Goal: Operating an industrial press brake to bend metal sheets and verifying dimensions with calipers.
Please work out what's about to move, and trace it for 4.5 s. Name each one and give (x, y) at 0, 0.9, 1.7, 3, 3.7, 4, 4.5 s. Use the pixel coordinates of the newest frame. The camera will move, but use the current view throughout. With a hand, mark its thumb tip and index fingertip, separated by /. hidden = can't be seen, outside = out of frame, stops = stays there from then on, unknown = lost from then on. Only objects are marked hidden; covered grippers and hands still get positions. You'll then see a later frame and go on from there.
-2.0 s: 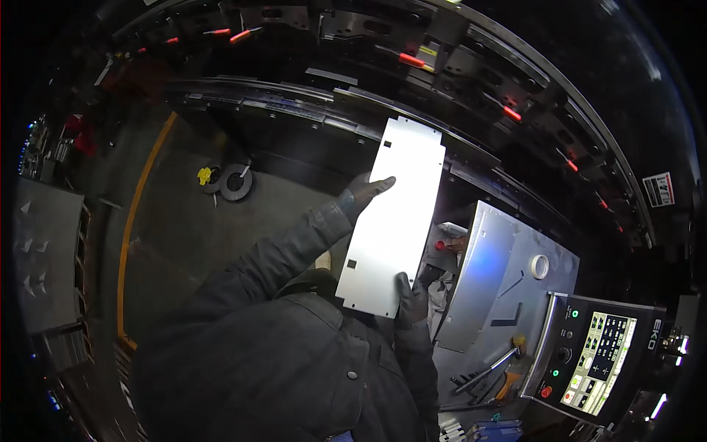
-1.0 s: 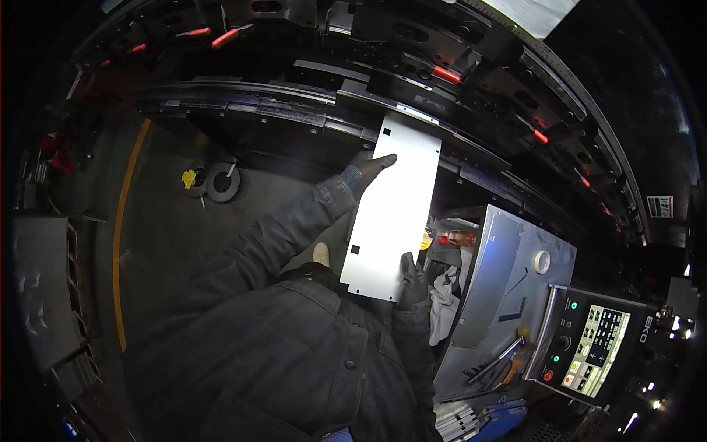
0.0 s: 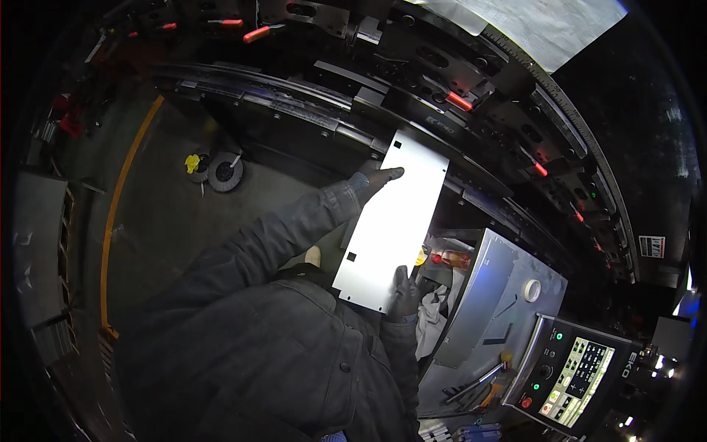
rectangular silver sheet metal panel with cutouts: (392, 219) (457, 188) (414, 204) (390, 214) (391, 214) (393, 214) (447, 189)
left hand: (407, 139)/(420, 159) (348, 129)/(379, 154) (403, 276)/(406, 216) (393, 172)/(390, 179) (392, 173)/(389, 181) (386, 156)/(392, 172) (365, 125)/(393, 150)
right hand: (402, 264)/(391, 264) (470, 206)/(484, 174) (423, 248)/(434, 214) (403, 253)/(396, 249) (406, 254)/(394, 254) (407, 253)/(395, 257) (470, 234)/(497, 203)

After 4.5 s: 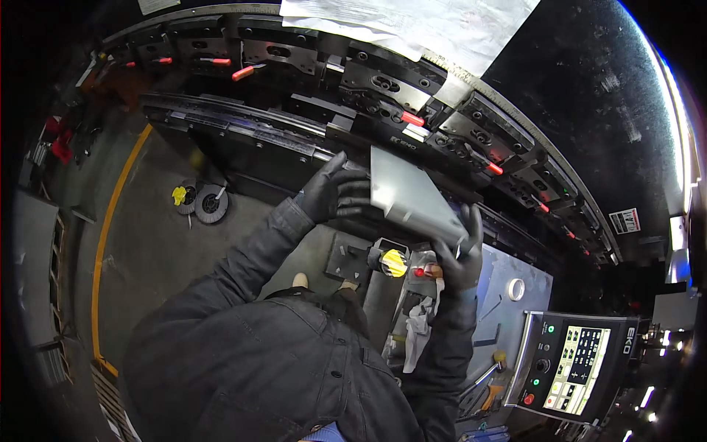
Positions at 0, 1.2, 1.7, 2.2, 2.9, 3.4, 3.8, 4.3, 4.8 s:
rectangular silver sheet metal panel with cutouts: (414, 200) (407, 255) (397, 208) (384, 184) (396, 185) stops
left hand: (337, 150)/(364, 171) (362, 218)/(380, 218) (327, 175)/(341, 166) (337, 154)/(331, 154) (343, 154)/(330, 158) (339, 153)/(328, 155) (340, 153)/(328, 154) (344, 151)/(332, 153) (343, 148)/(328, 148)
right hand: (439, 237)/(462, 207) (469, 268)/(465, 244) (448, 243)/(444, 236) (431, 219)/(439, 208) (459, 204)/(454, 216) (453, 206)/(446, 216) stops

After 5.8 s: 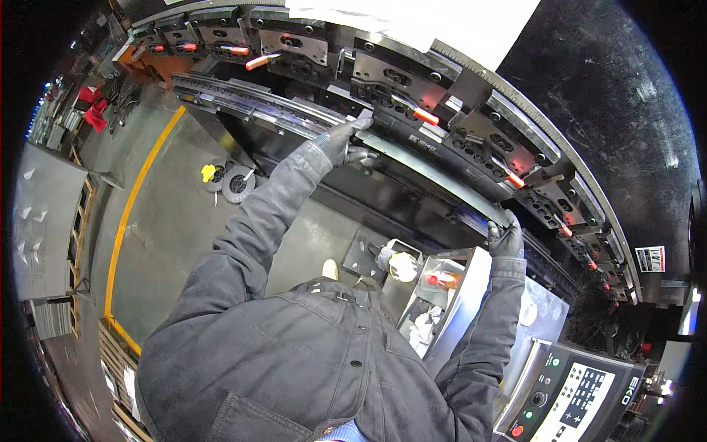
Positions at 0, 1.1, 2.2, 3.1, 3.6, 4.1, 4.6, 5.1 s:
rectangular silver sheet metal panel with cutouts: (433, 175) (419, 186) (422, 188) (424, 192) (422, 190) (422, 187) (436, 176) (434, 172)
left hand: (366, 118)/(368, 118) (370, 145)/(355, 144) (372, 147)/(360, 147) (372, 147)/(359, 147) (375, 143)/(358, 135) (375, 143)/(358, 132) (369, 127)/(363, 133) (360, 105)/(359, 124)
right hand: (510, 210)/(497, 207) (483, 212)/(475, 222) (488, 218)/(481, 228) (487, 214)/(478, 222) (488, 217)/(480, 225) (487, 209)/(479, 222) (510, 209)/(494, 216) (516, 209)/(501, 205)

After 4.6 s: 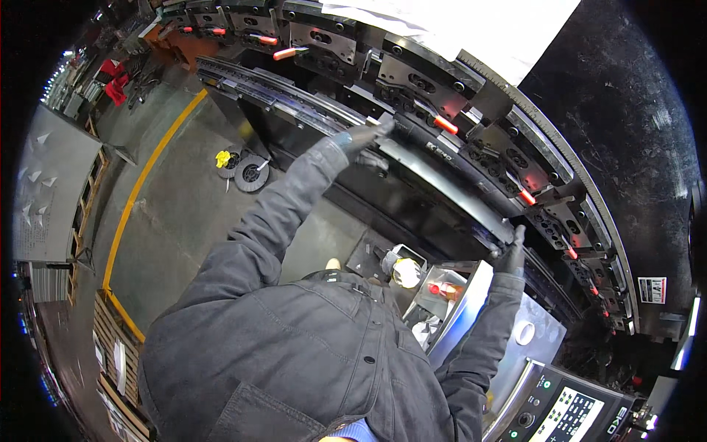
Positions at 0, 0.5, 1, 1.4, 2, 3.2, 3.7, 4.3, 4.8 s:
rectangular silver sheet metal panel with cutouts: (447, 186) (446, 181) (434, 192) (434, 252) (449, 272) (441, 286) (403, 265) (367, 277) (365, 284)
left hand: (385, 131)/(378, 137) (378, 108)/(375, 127) (376, 140)/(374, 146) (377, 197)/(377, 182) (377, 221)/(378, 213) (382, 286)/(395, 257) (335, 236)/(344, 208) (300, 193)/(309, 191) (307, 206)/(317, 204)
right hand: (518, 225)/(502, 230) (524, 225)/(510, 221) (506, 237)/(498, 230) (507, 320)/(509, 309) (502, 336)/(507, 322) (464, 301)/(484, 288) (471, 307)/(476, 299) (422, 333)/(430, 331) (409, 343)/(420, 332)

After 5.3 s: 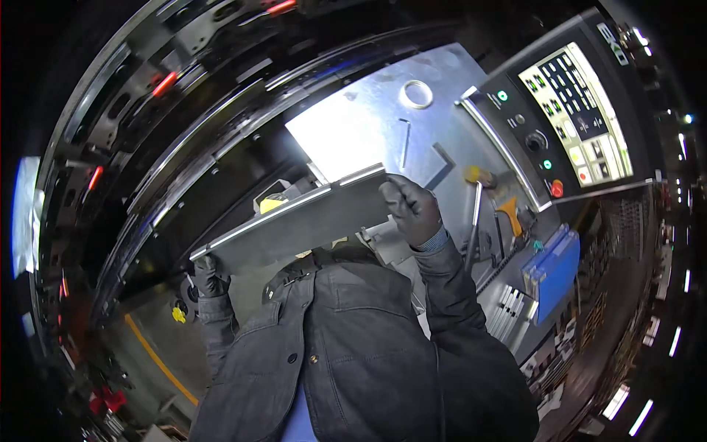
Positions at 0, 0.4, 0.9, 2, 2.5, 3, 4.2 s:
rectangular silver sheet metal panel with cutouts: (298, 224) (329, 213) (332, 206) (383, 243) (365, 231) (340, 269) (302, 291)
L-shaped steel try square: (445, 167) (445, 167) (452, 163) (368, 85) (372, 74) (375, 78) (352, 108)
left hand: (202, 256)/(204, 247) (227, 197)/(231, 197) (230, 125)/(235, 119) (354, 102)/(347, 90) (342, 187)/(351, 166) (302, 151)/(315, 145) (269, 172)/(265, 132)
right hand: (390, 194)/(382, 175) (455, 213)/(452, 199) (436, 171)/(432, 156) (400, 110)/(395, 74) (402, 98)/(395, 64) (404, 100)/(393, 64) (377, 127)/(363, 91)

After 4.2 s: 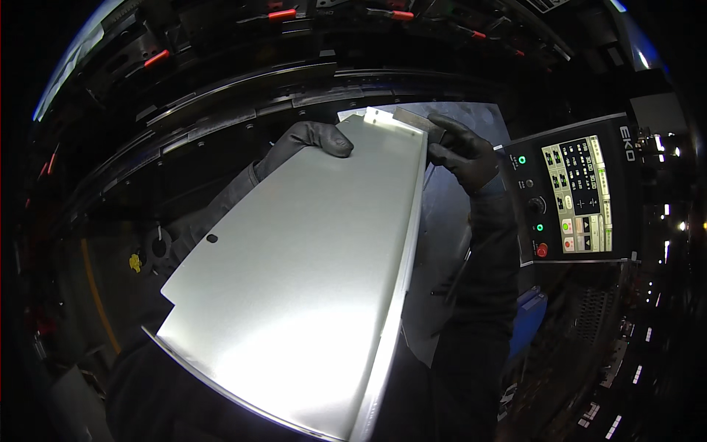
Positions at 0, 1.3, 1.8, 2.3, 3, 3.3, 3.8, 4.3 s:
rectangular silver sheet metal panel with cutouts: (326, 260) (343, 190) (336, 197) (328, 197) (325, 186) (323, 191) (290, 204) (297, 206)
L-shaped steel try square: (422, 124) (395, 229) (386, 231) (376, 231) (375, 226) (373, 237) (461, 154) (452, 199)
left hand: (346, 138)/(361, 104) (335, 173)/(349, 178) (365, 145)/(381, 152) (365, 139)/(388, 151) (335, 166)/(367, 192) (363, 139)/(395, 172) (298, 162)/(343, 177) (275, 191)/(315, 189)
right hand: (432, 147)/(432, 115) (418, 271)/(425, 203) (413, 275)/(411, 213) (402, 277)/(400, 210) (394, 266)/(392, 200) (392, 276)/(388, 215) (462, 176)/(476, 146) (453, 199)/(468, 188)

